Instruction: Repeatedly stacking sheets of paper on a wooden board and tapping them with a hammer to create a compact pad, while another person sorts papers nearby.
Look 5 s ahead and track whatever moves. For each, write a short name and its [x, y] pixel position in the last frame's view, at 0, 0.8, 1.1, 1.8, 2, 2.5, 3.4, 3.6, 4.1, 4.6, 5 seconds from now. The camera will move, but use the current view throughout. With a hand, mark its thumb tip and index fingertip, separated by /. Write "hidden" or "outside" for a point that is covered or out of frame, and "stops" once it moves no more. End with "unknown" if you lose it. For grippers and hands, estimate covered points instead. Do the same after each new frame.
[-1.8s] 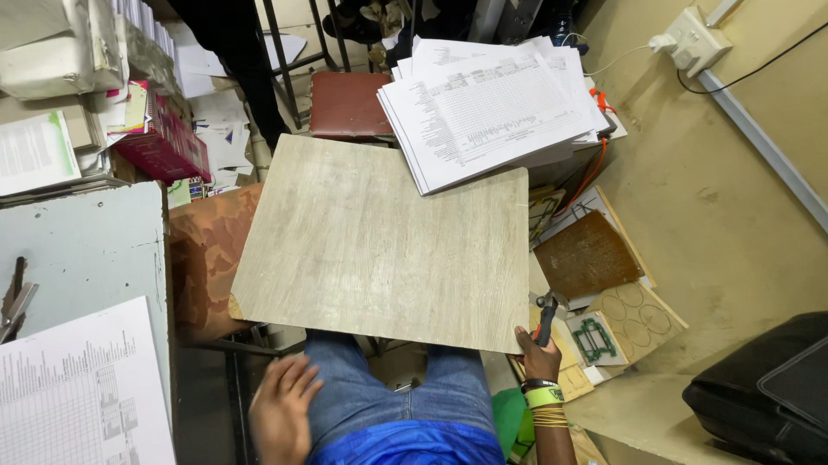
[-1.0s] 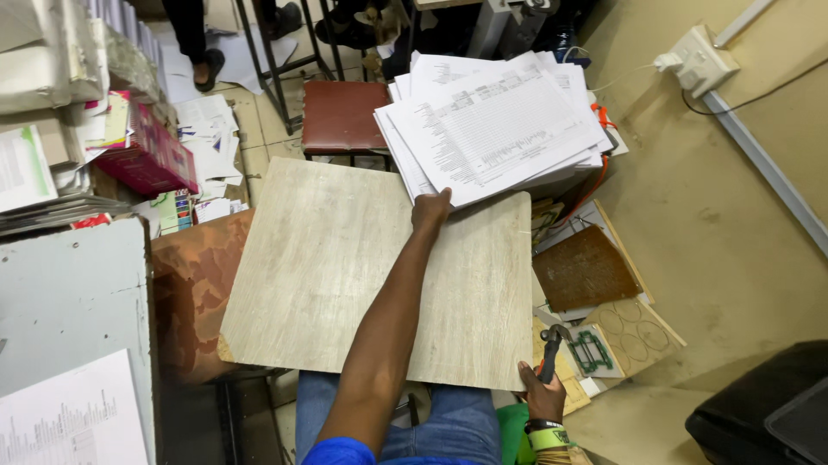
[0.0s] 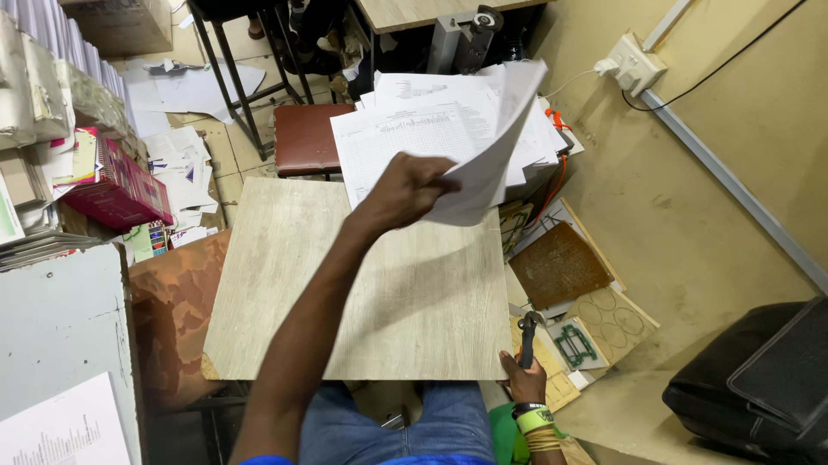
claw hammer with black and orange handle: [527, 341] [528, 342] [534, 344] [517, 317] [610, 367] [485, 359] [470, 306] [529, 279] [542, 258] [508, 230] [474, 229]
pad of printed forms: [485, 161] [396, 330] [394, 321] [354, 310] [352, 312] [347, 307] [347, 306] [349, 308] [352, 306] [350, 315] [355, 302]
left hand: [449, 193]/[463, 192] [300, 434]/[331, 377] [336, 371]/[327, 372] [319, 368]/[303, 372] [316, 369]/[299, 373] [313, 369]/[293, 379] [316, 364]/[298, 375] [317, 367]/[300, 375] [329, 372]/[306, 382] [327, 377]/[308, 386] [327, 380]/[313, 386]
right hand: [504, 358]/[518, 373] [505, 356]/[509, 360] [517, 361]/[517, 357] [516, 339]/[504, 350] [566, 389]/[549, 358] [510, 384]/[499, 398] [503, 304]/[493, 325] [544, 310]/[516, 318] [555, 283]/[528, 287] [527, 249]/[503, 267] [495, 248]/[476, 272]

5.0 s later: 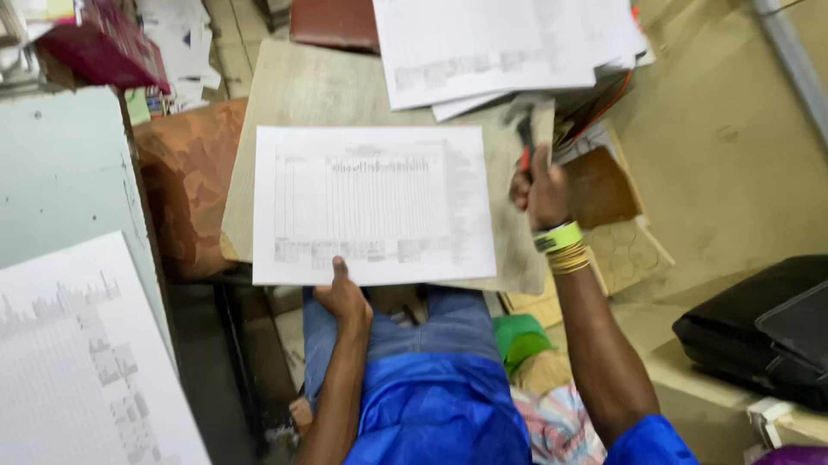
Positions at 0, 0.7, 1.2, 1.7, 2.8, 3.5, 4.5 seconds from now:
claw hammer with black and orange handle: [525, 134] [687, 79] [683, 93] [594, 159] [565, 216] [484, 279] [485, 272]
pad of printed forms: [374, 205] [372, 212] [370, 207] [371, 204] [352, 209] [347, 200] [38, 316]
left hand: [340, 281]/[324, 286] [338, 276]/[329, 298] [339, 270]/[315, 278] [336, 269]/[309, 283] [319, 260]/[293, 283] [304, 249]/[287, 273] [154, 418]/[186, 381]
right hand: [547, 159]/[517, 185] [669, 139]/[608, 136] [645, 148]/[588, 140] [574, 177]/[545, 180] [597, 251]/[547, 265] [498, 286]/[483, 315] [484, 288]/[475, 313]

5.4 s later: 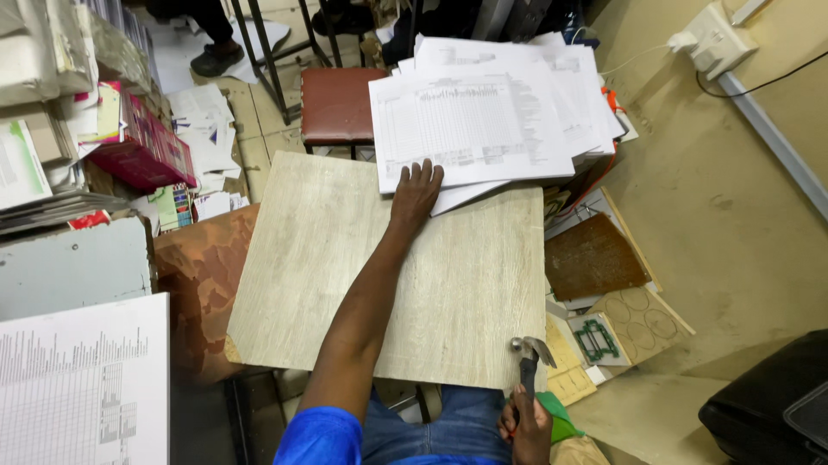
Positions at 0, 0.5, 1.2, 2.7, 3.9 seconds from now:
claw hammer with black and orange handle: [528, 369] [524, 361] [583, 374] [563, 337] [487, 301]
pad of printed forms: [468, 127] [495, 71] [369, 314] [368, 290] [357, 303]
left hand: [429, 182]/[440, 167] [436, 136]/[428, 152] [347, 363]/[345, 353] [303, 348]/[286, 365] [303, 354]/[285, 373]
right hand: [520, 390]/[515, 413] [515, 386]/[510, 409] [572, 388]/[557, 409] [578, 375]/[548, 388] [545, 317]/[524, 330]

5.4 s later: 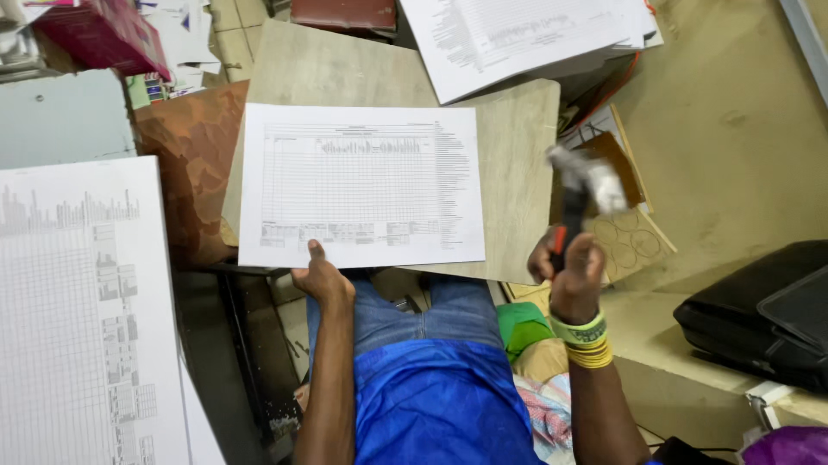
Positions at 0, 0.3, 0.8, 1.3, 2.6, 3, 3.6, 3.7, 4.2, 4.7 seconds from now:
claw hammer with black and orange handle: [573, 207] [499, 211] [549, 270] [543, 266] [574, 126] [527, 156] [700, 71] [673, 135] [533, 172] [502, 179]
pad of printed forms: [362, 186] [365, 194] [357, 200] [356, 200] [355, 202] [357, 210] [354, 209] [356, 211] [358, 202] [359, 209]
left hand: [320, 245]/[289, 263] [322, 250]/[294, 266] [313, 260]/[289, 272] [323, 253]/[299, 262] [322, 257]/[291, 285] [326, 258]/[292, 282] [320, 258]/[288, 277] [321, 259]/[289, 278] stops
right hand: [591, 251]/[549, 261] [511, 226]/[500, 259] [515, 282]/[524, 297] [509, 282]/[511, 296] [583, 173]/[548, 185] [542, 185]/[519, 207] [707, 141]/[631, 135] [650, 167]/[589, 156] [536, 204]/[520, 202] [515, 176]/[496, 206]

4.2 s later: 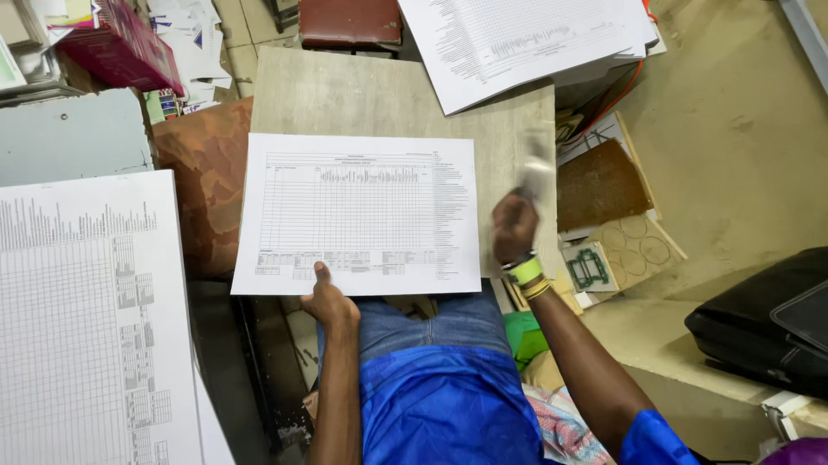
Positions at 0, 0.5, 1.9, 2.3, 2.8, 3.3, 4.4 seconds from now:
claw hammer with black and orange handle: [530, 181] [501, 188] [519, 234] [494, 276] [521, 248] [564, 243] [550, 170]
pad of printed forms: [360, 213] [361, 220] [358, 218] [353, 211] [357, 202] [356, 195] [358, 204]
left hand: [327, 268]/[295, 290] [326, 268]/[298, 292] [320, 267]/[299, 291] [319, 263]/[296, 284] [316, 261]/[299, 284] [320, 255]/[303, 278] [321, 260]/[304, 275]
right hand: [534, 213]/[518, 211] [513, 184]/[495, 214] [539, 245]/[519, 269] [512, 289]/[494, 314] [544, 272]/[517, 298] [580, 286]/[540, 298] [548, 195]/[519, 205]

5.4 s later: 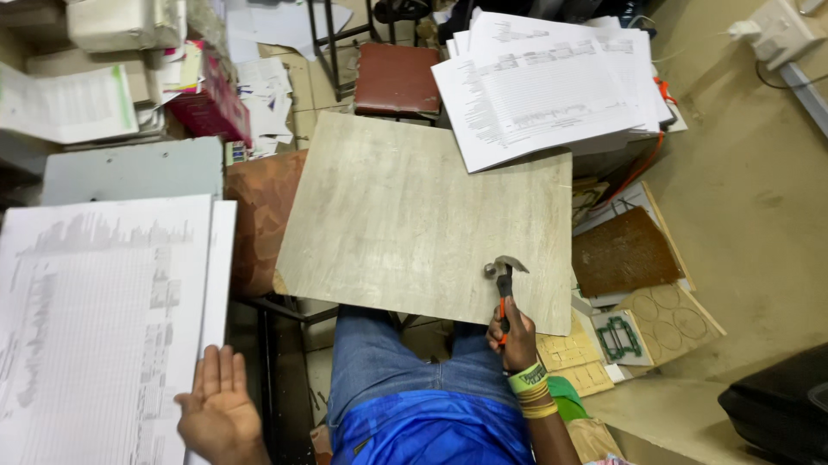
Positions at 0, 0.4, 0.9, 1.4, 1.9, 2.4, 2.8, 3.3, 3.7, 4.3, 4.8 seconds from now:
claw hammer with black and orange handle: [505, 287] [546, 329] [544, 337] [552, 332] [518, 322] [554, 308] [527, 306] [544, 328] [543, 289] [644, 334] [509, 294]
pad of printed forms: [537, 97] [537, 97] [547, 84] [439, 193] [396, 274] [397, 245] [393, 235] [401, 231] [399, 230] stops
left hand: [180, 405]/[204, 369] [467, 229]/[463, 222] [488, 161]/[502, 148] [363, 107]/[348, 103] [417, 337]/[417, 361] [377, 303]/[364, 307] [374, 287]/[364, 295] [374, 286]/[363, 292] [372, 288]/[356, 292] [376, 288]/[360, 296] [379, 289]/[364, 299]
right hand: [511, 304]/[499, 328] [533, 350]/[523, 349] [533, 357]/[522, 353] [539, 349]/[524, 347] [495, 345]/[498, 348] [549, 333]/[530, 343] [532, 317]/[517, 336] [508, 327]/[514, 343] [560, 308]/[536, 315] [605, 330]/[579, 314] [519, 320]/[527, 318]

